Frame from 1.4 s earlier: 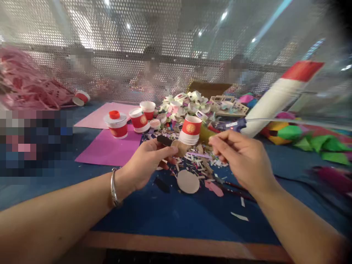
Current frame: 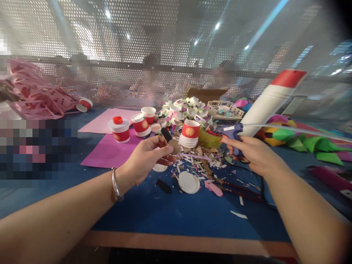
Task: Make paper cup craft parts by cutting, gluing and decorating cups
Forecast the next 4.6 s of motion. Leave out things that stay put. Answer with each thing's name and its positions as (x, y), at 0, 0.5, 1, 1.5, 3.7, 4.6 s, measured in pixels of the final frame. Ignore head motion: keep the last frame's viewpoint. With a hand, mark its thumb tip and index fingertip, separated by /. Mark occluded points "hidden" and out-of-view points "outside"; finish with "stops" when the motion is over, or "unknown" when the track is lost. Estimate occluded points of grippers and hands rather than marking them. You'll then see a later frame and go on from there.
blue hot glue gun: (233, 133) (234, 134) (233, 134) (246, 128) (212, 150) hidden
left hand: (175, 147)/(169, 149) (177, 149)/(169, 152) (174, 145)/(170, 147) (172, 143)/(169, 144) (175, 141)/(173, 142) (170, 139)/(170, 140)
right hand: (221, 139)/(230, 147) (221, 139)/(232, 148) (222, 139)/(232, 149) (231, 130)/(239, 138) (212, 159)/(218, 169) unknown

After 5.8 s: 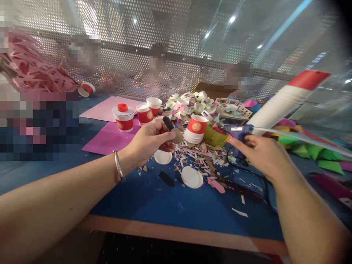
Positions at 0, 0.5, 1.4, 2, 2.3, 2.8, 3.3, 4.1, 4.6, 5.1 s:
black paper strip: (167, 178) (167, 178) (172, 175) (178, 139) (178, 138) (179, 141) (180, 142) hidden hidden (190, 142)
left hand: (177, 133)/(178, 135) (174, 131)/(173, 132) (174, 133)/(175, 133) (175, 131)/(176, 132) (176, 130)/(176, 132) (179, 136)/(178, 134) (179, 136)/(177, 131) (181, 137)/(178, 138) (183, 137)/(178, 142) (184, 138)/(181, 136)
right hand: (230, 140)/(238, 148) (190, 168)/(195, 171) (170, 177)/(167, 177) (180, 140)/(186, 140) (179, 141)/(186, 139) (180, 142)/(186, 140) (180, 143)/(186, 137) (179, 143)/(180, 135) (181, 141)/(183, 134) (181, 143)/(183, 133)

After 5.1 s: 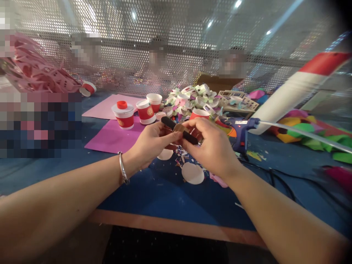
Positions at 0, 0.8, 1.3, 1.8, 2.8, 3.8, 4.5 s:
brown cardboard piece with black tab: (174, 125) (182, 121) (184, 119) (178, 124) (170, 129) (172, 122) (157, 113)
black paper strip: (190, 137) (195, 132) (196, 131) (192, 134) (183, 134) (183, 133) (170, 120)
flat white paper disc: (193, 173) (194, 173) (179, 136) (172, 134) (182, 127) (181, 125) (165, 140)
left hand: (184, 133)/(181, 131) (183, 178)/(186, 175) (177, 145)/(181, 145) (186, 141)/(177, 133) (180, 131)/(169, 117) (180, 125)/(180, 122) (163, 113)/(164, 111)
right hand: (181, 138)/(183, 128) (184, 134)/(187, 124) (185, 132)/(188, 121) (181, 136)/(184, 124) (181, 135)/(183, 126) (183, 135)/(183, 132) (173, 150)/(173, 148)

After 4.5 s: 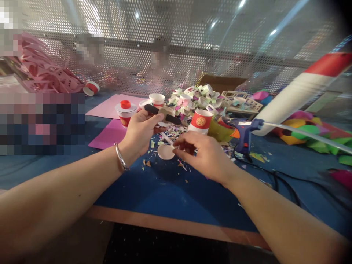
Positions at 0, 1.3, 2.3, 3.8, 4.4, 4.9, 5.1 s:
brown cardboard piece with black tab: (160, 113) (164, 116) (162, 115) (163, 119) (172, 125) (174, 127) (176, 127)
flat white paper disc: (168, 140) hidden (191, 130) (189, 128) (183, 134) (185, 133) (185, 132)
white rimmed paper cup bottom: (166, 152) (170, 154) (191, 131) (191, 129) (186, 135) (187, 134) (189, 132)
left hand: (166, 113)/(167, 111) (171, 117)/(170, 115) (169, 115)/(169, 113) (171, 118)/(170, 116) (185, 135)/(185, 125) (183, 135)/(184, 128) (187, 136)/(187, 123)
right hand: (175, 150)/(176, 147) (173, 161)/(174, 163) (189, 139)/(192, 141) (186, 136)/(189, 122) (182, 142)/(183, 126) (181, 142)/(183, 126) (184, 140)/(185, 123)

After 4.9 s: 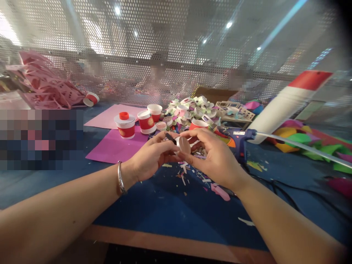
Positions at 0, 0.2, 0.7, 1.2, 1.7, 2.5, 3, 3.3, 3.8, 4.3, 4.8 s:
brown cardboard piece with black tab: (171, 139) (173, 139) (177, 136) (175, 136) (174, 137) (171, 140) (171, 146) (172, 147) (168, 146) (166, 147) (166, 148)
flat white paper disc: (181, 144) (182, 143) (184, 142) (182, 148) (183, 149) (182, 151) (185, 155) (186, 156) (182, 143) (180, 140) (180, 141)
white rimmed paper cup bottom: (184, 146) (185, 144) (188, 143) (186, 148) (185, 150) (183, 153) (186, 157) (187, 158) (183, 149) (181, 145) (181, 146)
left hand: (180, 147)/(181, 139) (184, 148)/(183, 135) (186, 145)/(185, 135) (185, 143)/(183, 148) (183, 143)/(188, 152) (188, 152)/(189, 144) (190, 159)/(188, 150) (191, 159)/(189, 150) (189, 152)/(186, 143) (186, 151)/(177, 146) (191, 151)/(182, 146)
right hand: (178, 153)/(179, 137) (181, 152)/(181, 135) (183, 151)/(184, 136) (179, 152)/(182, 140) (176, 153)/(182, 141) (187, 143)/(184, 141) (186, 146)/(186, 146) (184, 146)/(187, 147) (184, 147)/(189, 141) (189, 145)/(190, 142) (190, 143)/(189, 143)

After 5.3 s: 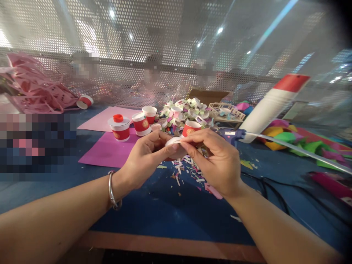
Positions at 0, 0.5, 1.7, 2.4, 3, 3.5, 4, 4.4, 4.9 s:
brown cardboard piece with black tab: hidden hidden (172, 135) (174, 134) (175, 136) (175, 139) (176, 152) (179, 156) (179, 158)
black paper strip: hidden hidden (172, 155) (184, 162) (181, 167) stops
flat white paper disc: (174, 142) (179, 138) (170, 140) (175, 144) (175, 148) (173, 150) stops
left hand: (182, 144)/(178, 145) (180, 145)/(177, 144) (178, 148)/(164, 142) (184, 149)/(170, 146) (185, 164)/(172, 145) (183, 169)/(174, 144) (183, 171)/(181, 144) (181, 162)/(185, 142) (180, 163)/(181, 144)
right hand: (184, 144)/(183, 144) (183, 143)/(188, 134) (180, 146)/(181, 139) (189, 142)/(183, 138) (188, 144)/(185, 142) (185, 145)/(183, 143) (184, 148)/(180, 144) (183, 144)/(183, 141) (180, 146)/(183, 143)

